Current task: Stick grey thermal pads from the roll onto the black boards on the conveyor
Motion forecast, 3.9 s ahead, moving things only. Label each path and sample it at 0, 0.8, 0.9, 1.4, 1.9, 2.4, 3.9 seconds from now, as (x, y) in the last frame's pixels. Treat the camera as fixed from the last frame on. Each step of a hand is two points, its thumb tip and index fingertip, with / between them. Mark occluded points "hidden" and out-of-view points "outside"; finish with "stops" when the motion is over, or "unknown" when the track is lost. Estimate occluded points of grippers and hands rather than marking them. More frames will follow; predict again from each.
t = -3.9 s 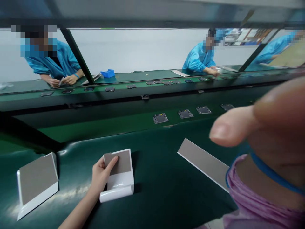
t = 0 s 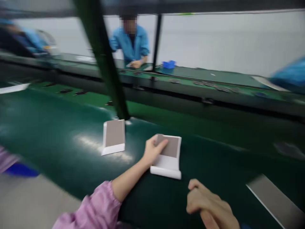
grey pad sheet with curled white backing: (167, 155) (169, 157) (169, 157) (170, 159) (170, 161) (169, 167) (157, 149)
long flat grey pad sheet: (279, 205) outside outside outside outside (270, 207) hidden
left hand: (167, 141)/(163, 144) (172, 143)/(163, 141) (172, 144)/(164, 141) (173, 145)/(166, 144) (174, 147)/(168, 146) (174, 151)/(171, 152) (156, 135)/(159, 135)

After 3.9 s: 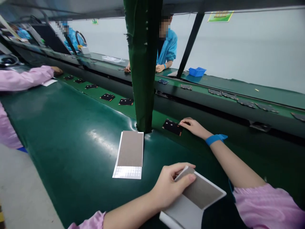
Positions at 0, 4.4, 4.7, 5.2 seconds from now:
grey pad sheet with curled white backing: (194, 198) (188, 174) (191, 182) (191, 181)
left hand: (195, 176)/(195, 171) (182, 154)/(181, 152) (184, 155)/(184, 155) (185, 155)/(185, 157)

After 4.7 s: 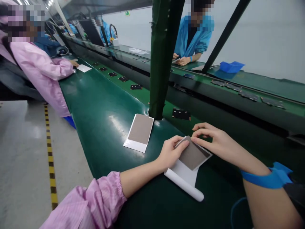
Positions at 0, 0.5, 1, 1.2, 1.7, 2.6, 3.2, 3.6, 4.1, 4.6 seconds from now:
black circuit board: (181, 114) (181, 114) (181, 114) (181, 114) (206, 127) outside stops
black circuit board: (167, 106) (167, 106) (167, 106) (167, 106) (167, 106) (167, 106) (167, 106) (167, 106) (167, 106) (206, 132)
right hand: (189, 136)/(193, 143) (195, 116)/(196, 120) (197, 117)/(198, 120) (198, 119)/(200, 122) (206, 129)/(212, 127) (186, 136)/(188, 139) (197, 120)/(197, 124) (200, 125)/(202, 129) (212, 135)/(206, 132) (215, 138)/(218, 138)

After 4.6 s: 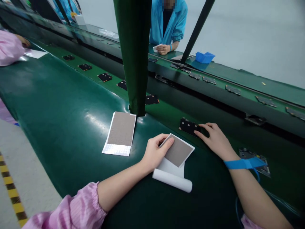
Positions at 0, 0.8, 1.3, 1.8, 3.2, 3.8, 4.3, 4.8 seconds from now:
grey pad sheet with curled white backing: (175, 160) (186, 168) (192, 177) (183, 184) (175, 172) (177, 170) (176, 170) (176, 168)
black circuit board: (190, 127) (304, 185) stops
black circuit board: (152, 100) (152, 100) (152, 100) (152, 100) (152, 100) (152, 100) (199, 127) (229, 130)
right hand: (196, 129)/(198, 127) (199, 154)/(202, 147) (197, 170)/(213, 167) (200, 164)/(206, 169) (206, 155)/(204, 156) (196, 117)/(196, 119) (201, 121)/(203, 118) (225, 129)/(238, 127)

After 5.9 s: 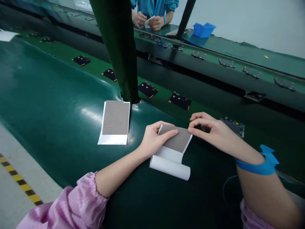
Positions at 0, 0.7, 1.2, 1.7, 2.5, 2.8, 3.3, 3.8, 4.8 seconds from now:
black circuit board: (180, 101) (180, 101) (197, 108) (231, 115) (248, 142) stops
right hand: (187, 128)/(189, 131) (196, 102)/(198, 105) (203, 108)/(208, 107) (225, 109)/(235, 103) (184, 127)/(188, 132) (195, 107)/(196, 109) (195, 110)/(197, 110) (194, 120)/(192, 122) (171, 98)/(171, 100)

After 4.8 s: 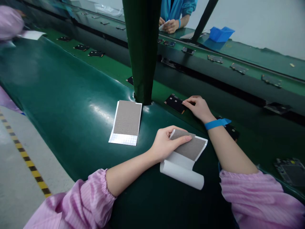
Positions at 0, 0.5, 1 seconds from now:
black circuit board: (228, 129) (240, 135) hidden
right hand: (183, 102)/(183, 105) (225, 127)/(233, 125) unknown

